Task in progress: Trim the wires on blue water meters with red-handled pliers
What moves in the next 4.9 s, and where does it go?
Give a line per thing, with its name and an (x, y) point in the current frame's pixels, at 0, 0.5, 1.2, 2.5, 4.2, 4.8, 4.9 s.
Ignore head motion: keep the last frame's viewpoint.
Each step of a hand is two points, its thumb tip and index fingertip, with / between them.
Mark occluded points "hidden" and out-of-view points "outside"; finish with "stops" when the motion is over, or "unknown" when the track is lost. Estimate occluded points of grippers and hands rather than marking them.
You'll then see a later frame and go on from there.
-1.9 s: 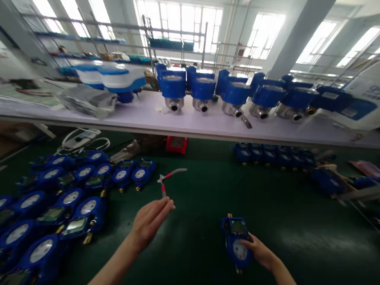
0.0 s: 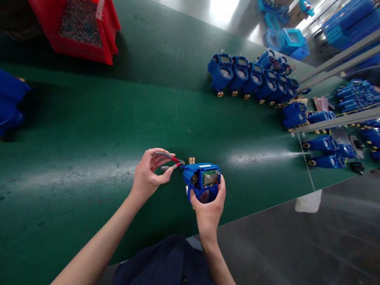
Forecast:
red-handled pliers: (172, 161) (181, 164) (188, 157) (205, 157) (205, 151) (204, 154) (203, 154)
left hand: (175, 168)/(167, 153) (179, 171)/(174, 156) (186, 157)/(181, 153) (208, 148)/(198, 142) (200, 141)/(199, 138) (197, 145)/(198, 142) (197, 145)/(198, 142)
right hand: (194, 188)/(223, 176) (208, 183)/(223, 177) (207, 182)/(223, 176) (203, 183)/(221, 175) stops

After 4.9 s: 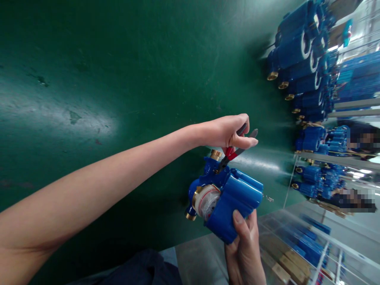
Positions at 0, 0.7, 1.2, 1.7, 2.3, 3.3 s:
red-handled pliers: (233, 154) (185, 83) (184, 100) stops
blue water meter: (227, 200) (223, 198) (229, 198) (237, 213) (231, 210) hidden
left hand: (256, 145)/(249, 137) (187, 68)/(178, 45) (188, 148)/(186, 127) (234, 203)/(220, 174) (231, 204)/(219, 181) unknown
right hand: (236, 206)/(247, 192) (231, 204)/(254, 193) (215, 199)/(258, 192) (282, 216)/(255, 185) (270, 201)/(237, 183) unknown

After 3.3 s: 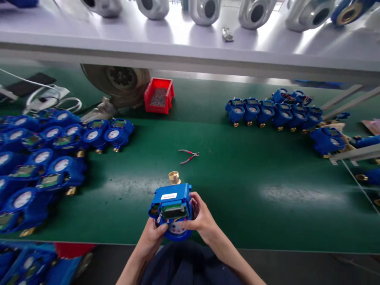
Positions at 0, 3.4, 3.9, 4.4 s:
blue water meter: (172, 210) outside outside (80, 211)
left hand: (169, 222)/(174, 207) outside unknown

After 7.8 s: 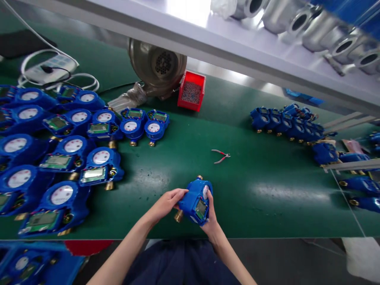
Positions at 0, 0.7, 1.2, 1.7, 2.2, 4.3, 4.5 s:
blue water meter: (195, 202) (199, 206) (175, 252) (177, 272) (178, 254) (216, 233) (211, 207)
left hand: (184, 190)/(190, 192) (139, 194)/(151, 191) (162, 238)/(188, 210) (171, 233)/(184, 232) (169, 223)/(186, 201) (202, 225)/(202, 218) (200, 189)/(203, 192)
right hand: (207, 192)/(194, 190) (189, 198)/(176, 195) (169, 226)/(155, 225) (163, 249)/(147, 246) (171, 239)/(157, 241) (214, 251)/(238, 203) (209, 221)/(225, 196)

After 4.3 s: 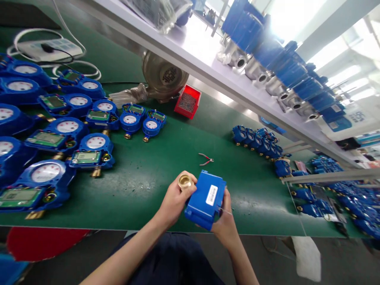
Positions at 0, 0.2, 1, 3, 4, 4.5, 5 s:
red-handled pliers: (207, 160) (207, 160) (207, 160) (180, 160) (181, 160) (180, 160) (179, 154)
blue water meter: (204, 199) (197, 193) (196, 188) hidden hidden hidden (190, 186)
left hand: (198, 185)/(197, 185) (192, 176)/(193, 180) (190, 172)/(189, 170) (182, 165)/(179, 166) (185, 165)/(183, 166) (185, 165)/(184, 166) (182, 159)/(181, 159)
right hand: (199, 216)/(219, 186) (194, 205)/(208, 187) (193, 195)/(208, 187) unknown

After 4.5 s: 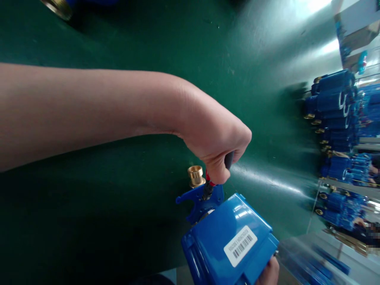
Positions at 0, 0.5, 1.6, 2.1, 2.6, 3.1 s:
red-handled pliers: (214, 177) (211, 133) hidden hidden hidden hidden
blue water meter: hidden (213, 224) (221, 259) hidden hidden hidden
left hand: (218, 174)/(211, 173) (204, 138)/(202, 136) (217, 274)/(199, 207) unknown

